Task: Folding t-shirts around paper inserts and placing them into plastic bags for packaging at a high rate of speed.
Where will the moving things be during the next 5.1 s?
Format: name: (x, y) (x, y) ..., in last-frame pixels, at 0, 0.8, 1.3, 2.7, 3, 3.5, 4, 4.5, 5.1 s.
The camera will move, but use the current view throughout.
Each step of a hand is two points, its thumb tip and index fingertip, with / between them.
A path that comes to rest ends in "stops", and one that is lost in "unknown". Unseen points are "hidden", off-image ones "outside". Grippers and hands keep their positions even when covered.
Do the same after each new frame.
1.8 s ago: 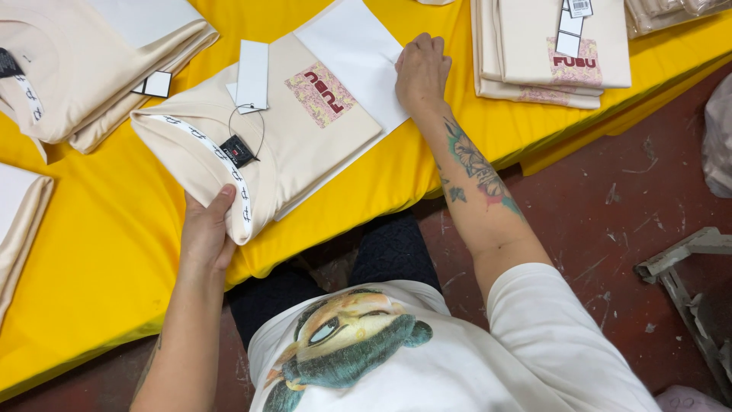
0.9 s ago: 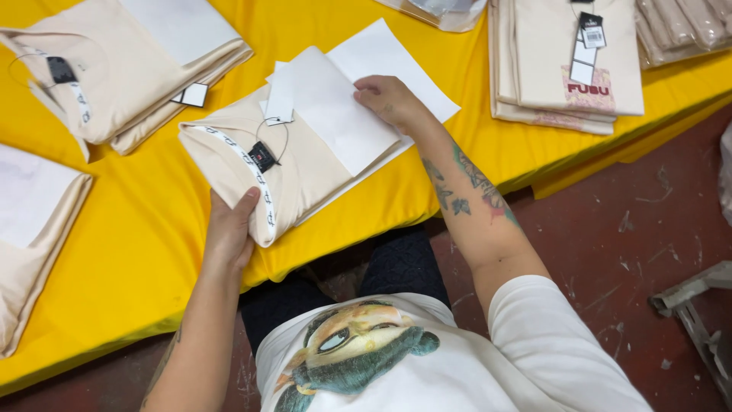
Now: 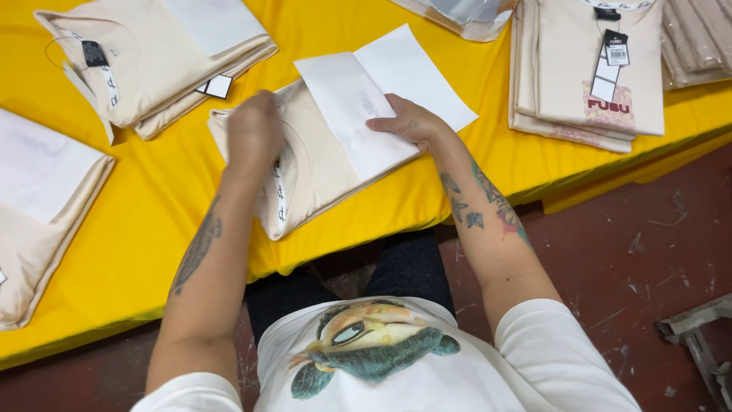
folded cream FUBU t-shirt: (315, 147) (309, 139) (176, 3) (169, 33) stops
white paper sheet: (357, 112) (348, 114) outside (235, 12) stops
folded cream FUBU t-shirt: (600, 63) (600, 63) (600, 63) (603, 66) (604, 81) (461, 124) (296, 127) (308, 131) (311, 134)
white paper sheet: (417, 74) (417, 74) (417, 74) (417, 74) (417, 74) (417, 74) (394, 91) (396, 80) (402, 77)
left hand: (268, 110)/(269, 102) (260, 191)/(239, 173) (108, 78)/(80, 56) (538, 104)/(531, 121) (562, 149)/(559, 158) (359, 110)/(391, 125) (264, 182)/(244, 160) (272, 189)/(250, 164) (270, 189)/(247, 164)
right hand: (363, 125)/(373, 103) (366, 138)/(371, 109) (267, 12)/outside (598, 122)/(580, 124) (604, 115)/(582, 111) (508, 162)/(508, 132) (431, 89)/(436, 88) (430, 89)/(437, 84) (443, 92)/(432, 86)

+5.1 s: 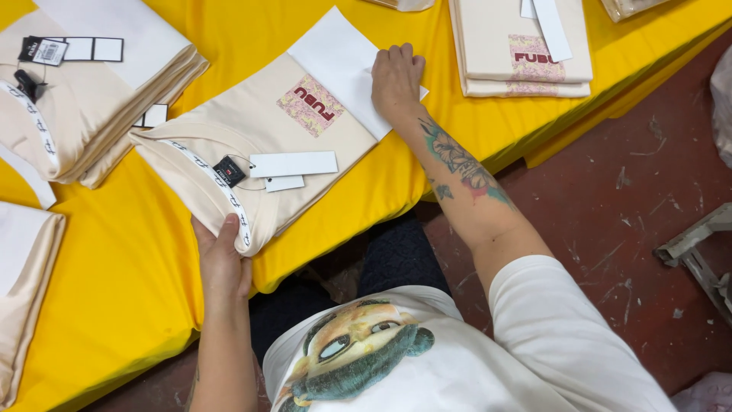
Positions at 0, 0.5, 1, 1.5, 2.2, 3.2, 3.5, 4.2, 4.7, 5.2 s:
folded cream FUBU t-shirt: (261, 151) (258, 152) (261, 153) (260, 153) (260, 153) (265, 158) (262, 158) (267, 153) (268, 155) (122, 78)
white paper sheet: (349, 69) (347, 67) (346, 66) (344, 65) (338, 70) (312, 114) (299, 113) (300, 116) (289, 113) (145, 40)
left hand: (232, 216)/(205, 195) (231, 216)/(202, 195) (233, 217)/(206, 197) (232, 217)/(203, 198) (232, 217)/(205, 197) (225, 209)/(172, 192) (271, 182)/(274, 162) (253, 82)/(240, 63) (212, 216)/(172, 202) (50, 149)/(44, 154)
right hand: (393, 75)/(382, 72) (375, 65)/(376, 72) (363, 77)/(374, 76) (366, 73)/(373, 77) (370, 80)/(371, 67) (327, 101)/(330, 84) (308, 119)/(331, 90) (307, 116)/(336, 92) (322, 122)/(332, 101) (220, 45)/outside

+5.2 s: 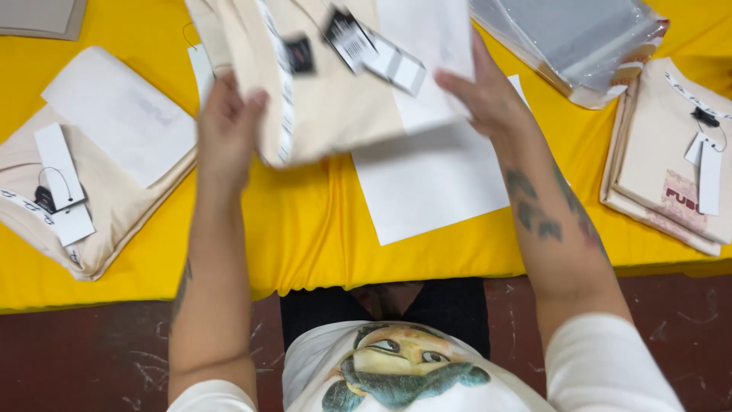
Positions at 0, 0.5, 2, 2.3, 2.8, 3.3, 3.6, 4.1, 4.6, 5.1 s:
folded cream FUBU t-shirt: (349, 63) (286, 24) (286, 24) (286, 24) (286, 24) (286, 24) (286, 24) (286, 24) (286, 24) hidden
white paper sheet: (426, 57) (428, 36) (428, 36) (428, 36) (428, 36) (428, 36) (428, 36) (428, 36) (428, 36) hidden
folded cream FUBU t-shirt: (681, 149) (681, 149) (453, 171) (373, 169) (395, 166) (396, 160) (396, 154) (396, 154) (409, 153) outside
white paper sheet: (435, 183) (435, 183) (435, 183) (475, 130) (485, 126) (503, 125) (503, 129) (444, 136) (459, 124) outside
left hand: (257, 91)/(249, 92) (210, 60)/(190, 50) (387, 181)/(391, 169) (335, 196)/(321, 172) (358, 187)/(349, 169) (356, 179)/(344, 157) (355, 174)/(343, 150) (359, 171)/(343, 152) (357, 160)/(342, 145) (285, 140)/(315, 135)
right hand: (435, 71)/(462, 20) (480, 86)/(489, 58) (535, 186)/(526, 151) (518, 149)/(533, 142) (528, 147)/(521, 153) (536, 131)/(531, 129) (519, 126)/(520, 102) (481, 130)/(487, 116) (472, 165)/(485, 119) (374, 1)/outside

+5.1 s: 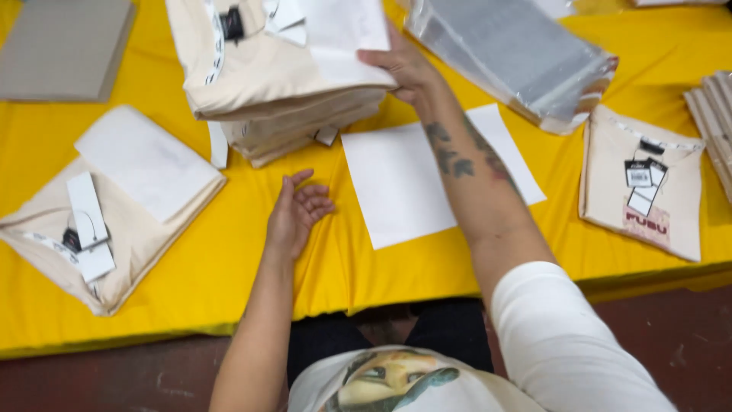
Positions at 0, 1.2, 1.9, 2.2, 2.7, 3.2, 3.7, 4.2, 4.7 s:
folded cream FUBU t-shirt: (280, 46) (306, 92) stops
white paper sheet: (349, 40) (370, 91) stops
folded cream FUBU t-shirt: (643, 183) (657, 183) (514, 204) (425, 179) (418, 185) (420, 184) (424, 178) stops
white paper sheet: (417, 181) (417, 181) (417, 181) (417, 181) (417, 181) (417, 181) (494, 156) stops
left hand: (284, 176)/(311, 171) (421, 238)/(429, 234) (399, 180)/(425, 181) (369, 205)/(353, 179) (366, 207)/(349, 184) (365, 208)/(343, 184) (364, 203)/(343, 179) stops
right hand: (355, 58)/(363, 11) (664, 210)/(636, 208) (539, 227)/(537, 202) (498, 164)/(501, 148) (409, 157)/(408, 156) (688, 201)/(715, 205) (517, 178)/(522, 178) (532, 171)/(528, 173) (519, 169)/(528, 164)

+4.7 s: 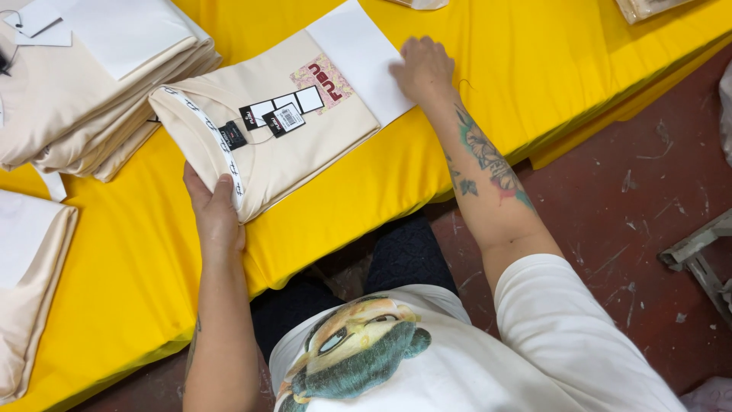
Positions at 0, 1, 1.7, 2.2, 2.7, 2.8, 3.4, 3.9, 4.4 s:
folded cream FUBU t-shirt: (269, 120) (269, 122) (266, 127) (277, 144) (254, 152) (249, 155) (236, 160) (241, 163) (245, 165)
white paper sheet: (364, 59) (352, 60) (320, 84) (332, 98) (314, 117) (311, 118) (301, 108) (298, 111) (291, 124)
left hand: (223, 176)/(192, 155) (223, 177)/(193, 156) (222, 181)/(191, 163) (227, 196)/(199, 175) (208, 206)/(175, 184) (201, 207)/(165, 185) (197, 212)/(154, 185) (201, 223)/(157, 201) (248, 160)/(255, 130)
right hand: (392, 67)/(401, 58) (393, 62)/(391, 64) (349, 67)/(343, 75) (370, 77)/(364, 90) (352, 98)/(343, 93) (353, 99)/(342, 94) (356, 135)/(337, 107) (346, 150)/(323, 117) (320, 183)/(298, 164)

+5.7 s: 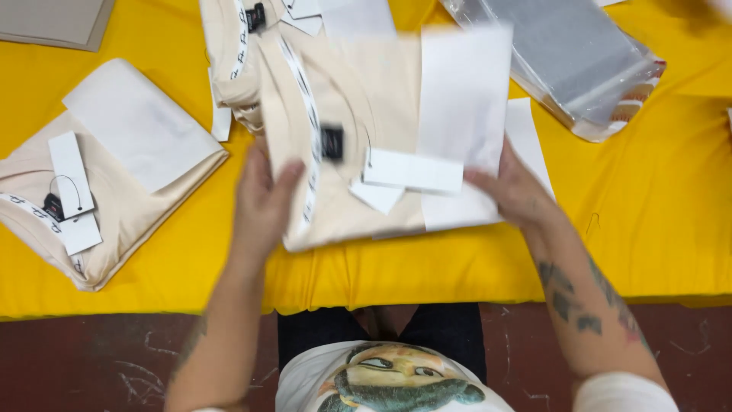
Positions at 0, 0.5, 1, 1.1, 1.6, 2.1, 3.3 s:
folded cream FUBU t-shirt: (383, 137) (300, 40) stops
white paper sheet: (463, 126) (367, 29) stops
white paper sheet: (528, 143) (528, 143) (461, 176) (501, 183) (439, 172) (650, 133) (678, 140)
left hand: (294, 158)/(278, 127) (210, 75)/(174, 42) (367, 205)/(352, 169) (366, 207)/(357, 178) (380, 212)/(377, 193) (367, 247)/(367, 229) (364, 250)/(362, 239)
right hand: (465, 165)/(481, 118) (408, 41)/(426, 19) (525, 184)/(549, 164) (548, 171)/(568, 145) (470, 171)/(496, 150) (628, 175)/(633, 171) (534, 88)/(548, 81)

